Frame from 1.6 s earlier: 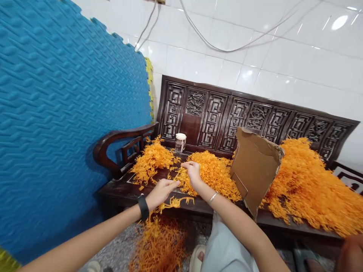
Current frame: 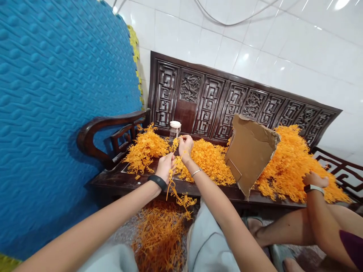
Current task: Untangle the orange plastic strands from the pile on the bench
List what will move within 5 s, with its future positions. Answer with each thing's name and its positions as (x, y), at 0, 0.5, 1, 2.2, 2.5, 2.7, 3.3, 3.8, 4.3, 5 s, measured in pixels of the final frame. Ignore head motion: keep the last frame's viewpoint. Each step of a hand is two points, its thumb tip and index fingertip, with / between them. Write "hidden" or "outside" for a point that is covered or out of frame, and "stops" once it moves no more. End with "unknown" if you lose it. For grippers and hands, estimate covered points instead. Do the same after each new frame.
orange plastic branching strand: (172, 181) (179, 199) (186, 197) (177, 195) (175, 193) (170, 187) (163, 183) (164, 180) (167, 179) (173, 176)
left hand: (174, 152)/(171, 158) (193, 175)/(188, 186) (187, 180)/(184, 191) (179, 180)/(175, 191) (175, 175)/(173, 184) (170, 170)/(169, 176) (159, 170)/(162, 174) (162, 171)/(162, 178) (166, 171)/(163, 180) (174, 166)/(167, 176)
right hand: (180, 138)/(179, 139) (205, 140)/(204, 141) (214, 139)/(215, 139) (208, 142)/(208, 142) (210, 138)/(210, 137) (201, 135)/(201, 136) (192, 138)/(192, 142) (173, 166)/(175, 169) (177, 164)/(177, 165) (182, 153)/(183, 156)

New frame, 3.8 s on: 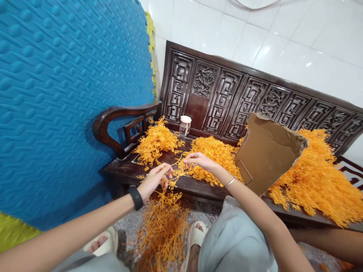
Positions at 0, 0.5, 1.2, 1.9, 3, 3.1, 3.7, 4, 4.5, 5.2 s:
orange plastic branching strand: (174, 175) (177, 174) (183, 172) (181, 184) (178, 181) (176, 182) (174, 172) (174, 170) (175, 175) (180, 173)
left hand: (172, 166)/(172, 173) (177, 166)/(173, 175) (185, 162)/(178, 171) (182, 170)/(176, 180) (178, 168)/(176, 178) (177, 169)/(176, 177) (173, 165)/(174, 171) (172, 164)/(172, 171) (176, 165)/(173, 176) (182, 161)/(174, 175)
right hand: (184, 162)/(186, 165) (187, 160)/(188, 161) (192, 150)/(193, 152) (223, 149)/(223, 147) (211, 147)/(209, 146) (211, 148)/(209, 146) (182, 159)/(182, 171) (180, 166)/(182, 167) (192, 168)/(189, 168) (205, 152)/(204, 154)

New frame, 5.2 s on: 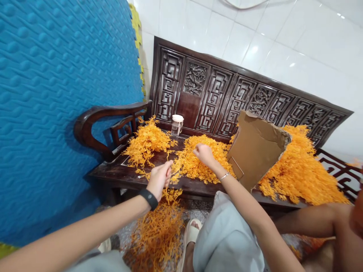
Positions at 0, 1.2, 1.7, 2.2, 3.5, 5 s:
orange plastic branching strand: (172, 174) (170, 181) (172, 179) (171, 176) (176, 185) (157, 188)
left hand: (175, 162)/(167, 176) (174, 170)/(166, 184) (171, 166)/(167, 180) (167, 163)/(167, 178) (181, 167)/(171, 180) (155, 175)/(145, 192)
right hand: (198, 151)/(197, 153) (219, 149)/(218, 147) (218, 150)/(218, 148) (186, 161)/(184, 170) (190, 158)/(189, 160) (221, 147)/(218, 144)

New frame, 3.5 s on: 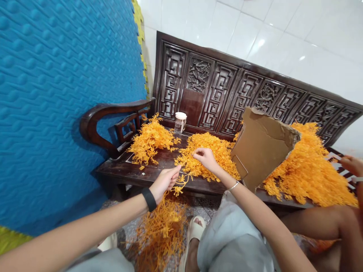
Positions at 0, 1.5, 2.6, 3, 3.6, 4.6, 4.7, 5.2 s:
orange plastic branching strand: (179, 183) (160, 185) (163, 180) (165, 180) (167, 178) (165, 175) stops
left hand: (184, 165)/(173, 178) (158, 172)/(148, 189) (158, 166)/(150, 183) (161, 168)/(149, 185) (164, 167)/(152, 183) (161, 162)/(160, 176) (161, 162)/(161, 175) (162, 162)/(166, 169)
right hand: (193, 156)/(192, 158) (225, 145)/(221, 142) (198, 150)/(195, 148) (175, 182)/(165, 173) (172, 165)/(166, 169) (173, 171)/(164, 161) stops

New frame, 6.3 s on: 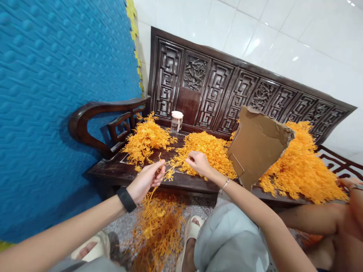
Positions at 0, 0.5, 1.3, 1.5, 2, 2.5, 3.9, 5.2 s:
orange plastic branching strand: (167, 171) (172, 166) (166, 174) (163, 175) (161, 168) (155, 164) (144, 170) (162, 164)
left hand: (168, 161)/(163, 174) (177, 152)/(172, 165) (165, 166)/(157, 180) (161, 167)/(154, 182) (157, 161)/(158, 172) (149, 152)/(153, 161) (141, 161)/(135, 180) (160, 158)/(153, 175)
right hand: (187, 158)/(191, 163) (202, 142)/(201, 149) (222, 144)/(221, 144) (221, 145)/(220, 144) (215, 136)/(211, 136) (161, 165)/(161, 168) (232, 137)/(230, 140) (216, 138)/(214, 138)

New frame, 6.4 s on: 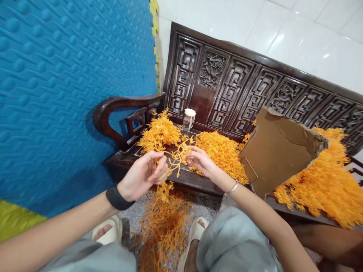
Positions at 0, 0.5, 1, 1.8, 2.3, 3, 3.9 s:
orange plastic branching strand: (175, 159) (170, 167) (168, 171) (162, 168) (171, 171) (173, 172) (178, 217)
left hand: (164, 154)/(156, 173) (162, 154)/(156, 169) (159, 151)/(150, 169) (158, 155)/(143, 176) (170, 160)/(156, 175) (173, 160)/(162, 176) (182, 209)/(152, 220)
right hand: (186, 156)/(185, 148) (206, 148)/(201, 148) (211, 155)/(205, 155) (246, 145)/(245, 145) (240, 140)/(238, 140) (231, 141)/(232, 139) (179, 156)/(164, 165)

